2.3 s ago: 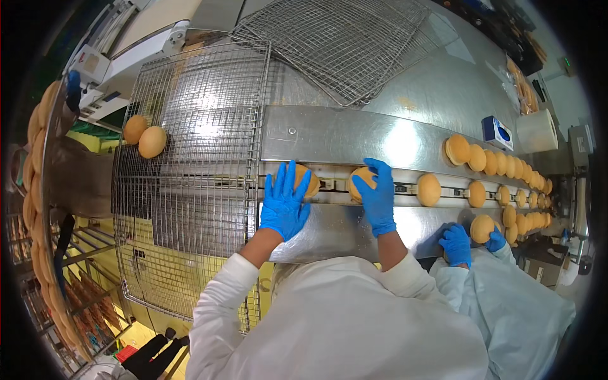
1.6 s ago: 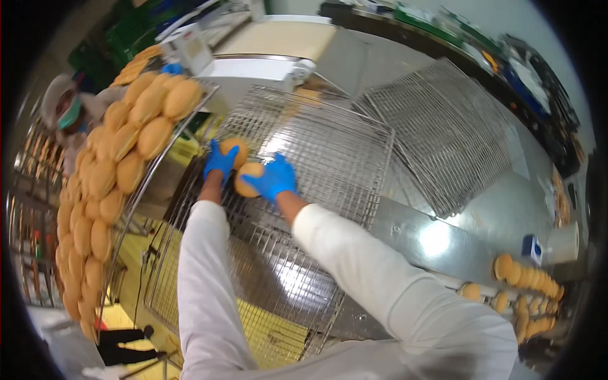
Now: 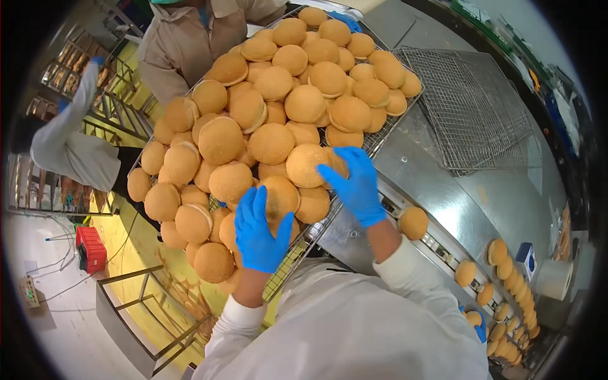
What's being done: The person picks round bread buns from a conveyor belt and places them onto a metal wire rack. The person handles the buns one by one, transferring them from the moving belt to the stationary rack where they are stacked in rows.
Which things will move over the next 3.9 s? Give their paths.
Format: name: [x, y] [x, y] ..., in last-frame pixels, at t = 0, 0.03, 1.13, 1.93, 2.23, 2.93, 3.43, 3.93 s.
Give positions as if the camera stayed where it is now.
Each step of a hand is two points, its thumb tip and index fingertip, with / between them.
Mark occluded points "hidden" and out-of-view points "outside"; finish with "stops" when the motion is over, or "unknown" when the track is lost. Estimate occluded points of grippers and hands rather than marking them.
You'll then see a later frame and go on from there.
round bread bun: [308, 164] [308, 166] [457, 230] [425, 211] stops
round bread bun: [278, 198] [279, 198] [309, 225] [318, 221] [318, 214] [364, 208] [390, 263] [409, 262]
round bread bun: [312, 204] [312, 204] [312, 204] [312, 204] [331, 203] [396, 211] [413, 225] [452, 256]
left hand: [302, 223]/[283, 198] [287, 217]/[266, 192] [303, 243]/[307, 208] [309, 237]/[317, 204] [317, 230]/[315, 195] [364, 212]/[358, 190] [391, 270]/[402, 240] [411, 269]/[414, 245]
right hand: [329, 175]/[343, 155] [312, 176]/[330, 153] [450, 228]/[450, 217] [367, 210]/[376, 197] [335, 210]/[334, 195] [392, 215]/[402, 198] [409, 229]/[417, 217] [460, 252]/[466, 250]

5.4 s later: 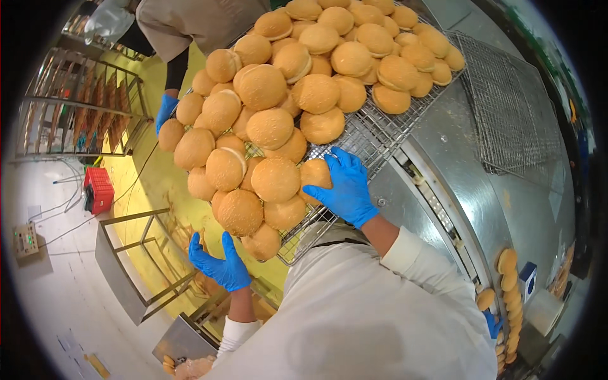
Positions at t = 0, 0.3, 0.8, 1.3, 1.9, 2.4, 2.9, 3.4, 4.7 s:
round bread bun: [315, 179] [354, 180] [468, 263] [493, 289] hidden hidden hidden hidden hidden
round bread bun: [239, 212] [232, 210] [373, 193] [466, 235] [483, 274] [483, 274] hidden hidden hidden
round bread bun: [287, 147] [287, 147] [287, 147] [287, 147] [320, 119] [477, 261] [467, 245] hidden hidden
round bread bun: [261, 241] [261, 241] [261, 241] [261, 241] [258, 239] [370, 240] [445, 258] [485, 266] hidden
round bread bun: [397, 72] [397, 72] [397, 72] [397, 72] [397, 72] [397, 72] [397, 72] [393, 71] [453, 162]
round bread bun: [270, 127] [270, 127] [270, 127] [270, 127] [270, 127] [270, 127] [270, 127] [317, 109] [433, 195]
left hand: [226, 234]/[202, 234] [222, 214]/[210, 214] [350, 191]/[333, 158] [433, 235]/[437, 222] [256, 232]/[231, 229] [345, 242]/[340, 209] [430, 208]/[430, 190] [316, 126]/[309, 89] [426, 209]/[433, 181]
right hand: [313, 186]/[329, 155] [335, 188]/[354, 164] [469, 262]/[480, 261] [477, 220]/[486, 215] [311, 127]/[340, 119] [479, 263]/[486, 260] [468, 200]/[474, 191] [372, 71]/[400, 85] [456, 166]/[466, 154]

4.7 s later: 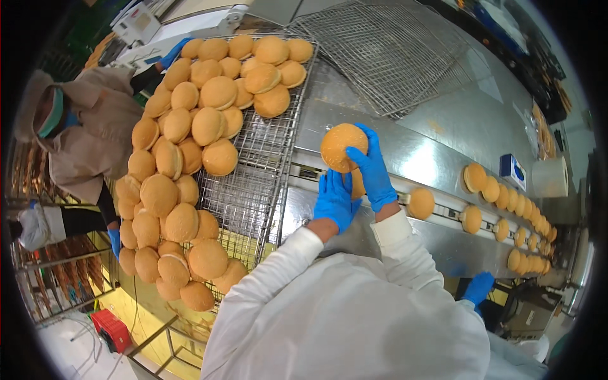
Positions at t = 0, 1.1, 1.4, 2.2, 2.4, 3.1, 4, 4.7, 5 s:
round bread bun: [344, 147] [377, 188] [377, 188] [377, 188] hidden hidden hidden hidden hidden
round bread bun: [353, 183] [447, 209] [447, 209] hidden hidden hidden hidden hidden hidden
round bread bun: [208, 258] [239, 226] [381, 185] [382, 237] [382, 237] [382, 237] hidden hidden hidden
round bread bun: [230, 276] [229, 271] [250, 257] [337, 177] [332, 184] [332, 184] [332, 184] hidden hidden
round bread bun: [181, 223] [181, 223] [181, 223] [181, 223] [181, 223] [273, 177] [377, 179] hidden hidden
round bread bun: [204, 226] [204, 226] [204, 226] [204, 226] [204, 226] [208, 226] [316, 184] [352, 193] [368, 197]
left hand: [357, 199]/[347, 171] [232, 275]/[205, 273] [253, 261]/[220, 246] [340, 188]/[328, 162] [293, 207]/[272, 188] [213, 231]/[193, 223] [322, 196]/[304, 175] [289, 221]/[276, 208] [175, 270]/[151, 267]
right hand: [349, 149]/[357, 128] [232, 231]/[236, 203] [370, 187]/[382, 169] [342, 173]/[342, 161] [262, 151]/[267, 142] [273, 184]/[286, 157] [375, 180]/[379, 167] [295, 182]/[290, 168] [201, 268]/[192, 239]

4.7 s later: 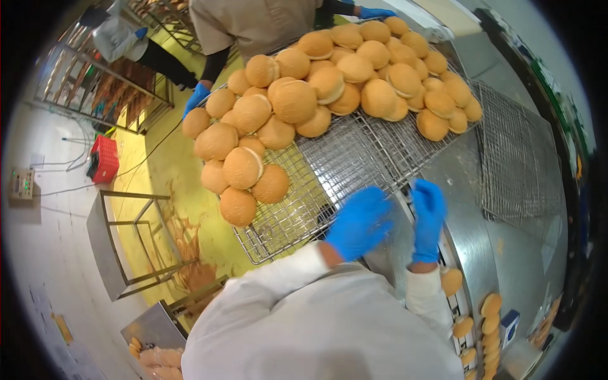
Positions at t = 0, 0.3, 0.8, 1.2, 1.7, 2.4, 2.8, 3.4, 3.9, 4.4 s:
round bread bun: [437, 243] [442, 255] [442, 255] [442, 255] hidden hidden hidden hidden hidden hidden
round bread bun: [271, 183] [265, 182] [434, 219] [455, 281] [466, 316] hidden hidden hidden hidden hidden
round bread bun: [242, 167] [241, 166] [250, 158] [365, 204] [433, 236] [433, 236] hidden hidden hidden hidden
round bread bun: [458, 122] [458, 122] [458, 122] [458, 122] [458, 122] [477, 126] [478, 280] [502, 337] stops
round bread bun: [440, 104] [440, 104] [440, 104] [440, 104] [440, 104] [445, 109] [442, 135] [430, 189] [435, 241] [450, 274]
round bread bun: [432, 124] [432, 124] [432, 124] [432, 124] [432, 124] [432, 124] [432, 124] [428, 212] [466, 304] [471, 313]
left hand: [381, 221]/[382, 204] [241, 171]/[220, 149] [238, 176]/[258, 140] [360, 212]/[368, 175] [426, 181]/[420, 166] [451, 105]/[427, 105] [446, 137]/[434, 125] [425, 185]/[423, 179] [414, 235]/[426, 216] [439, 280]/[452, 266]
right hand: [411, 199]/[415, 186] [262, 189]/[277, 160] [429, 223]/[440, 213] [455, 267]/[469, 267] [460, 170]/[461, 167] [463, 119]/[471, 130] [464, 288]/[472, 279] [430, 217]/[446, 216] [437, 306]/[448, 308] [466, 308]/[476, 313]

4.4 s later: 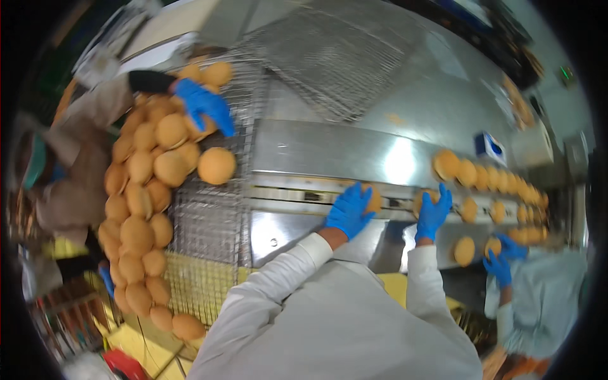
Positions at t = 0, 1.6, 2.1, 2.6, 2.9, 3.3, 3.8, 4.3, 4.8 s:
round bread bun: hidden [224, 124] [208, 146] [379, 199] [317, 214] [317, 214] [317, 214] hidden hidden
round bread bun: hidden [188, 150] [188, 159] [317, 195] [308, 201] [308, 201] [308, 201] hidden hidden
round bread bun: hidden [216, 72] [216, 72] [216, 72] [216, 72] [160, 210] [355, 202] hidden hidden
round bread bun: hidden [173, 125] [173, 125] [173, 125] [173, 125] [188, 156] [261, 182] hidden hidden
round bread bun: hidden hidden hidden [203, 98] [203, 98] [203, 98] [203, 98] [203, 98] [220, 165]
left hand: [370, 211]/[368, 190] [265, 159]/[247, 150] [198, 156]/[169, 154] [320, 202]/[308, 178] [229, 176]/[221, 163] [191, 173]/[189, 146] [266, 180]/[250, 164] [196, 226]/[181, 224] [149, 242]/[138, 233]
right hand: [427, 194]/[441, 186] [278, 136]/[285, 122] [214, 162]/[221, 137] [388, 199]/[397, 185] [265, 161]/[268, 144] [214, 224]/[209, 197] [368, 193]/[387, 180] [210, 191]/[209, 170] [195, 169]/[204, 162]

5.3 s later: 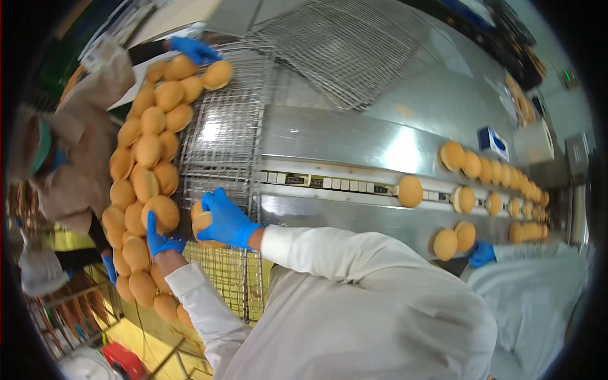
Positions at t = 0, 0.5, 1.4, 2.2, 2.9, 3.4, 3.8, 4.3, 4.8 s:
round bread bun: [204, 220] [402, 195] [393, 191] hidden hidden hidden hidden hidden hidden
round bread bun: [160, 215] [154, 213] [208, 197] [302, 177] [372, 190] hidden hidden hidden hidden
round bread bun: [165, 178] [165, 178] [165, 178] [165, 178] [168, 173] [374, 187] hidden hidden hidden
round bread bun: [145, 185] [145, 185] [145, 185] [145, 185] [151, 184] [296, 171] [303, 180] hidden hidden
round bread bun: hidden hidden hidden hidden [218, 109] [218, 109] [218, 109] [221, 108] [367, 185]
round bread bun: [218, 74] [218, 74] [218, 74] [218, 74] [218, 74] [218, 74] [218, 74] [214, 136] [299, 171]
left hand: [149, 212]/[163, 209] [139, 208]/[148, 204] [193, 197]/[192, 190] [316, 199]/[310, 173] [143, 181]/[150, 174] [303, 182]/[279, 156] [280, 165]/[260, 147] [234, 136]/[195, 128] [306, 177]/[287, 155]
right hand: [204, 234]/[208, 204] [403, 190]/[413, 187] [401, 186]/[408, 180] [369, 149]/[371, 141] [168, 180]/[181, 170] [388, 185]/[389, 170] [264, 106]/[266, 98] [220, 111]/[236, 95] [374, 184]/[388, 170]

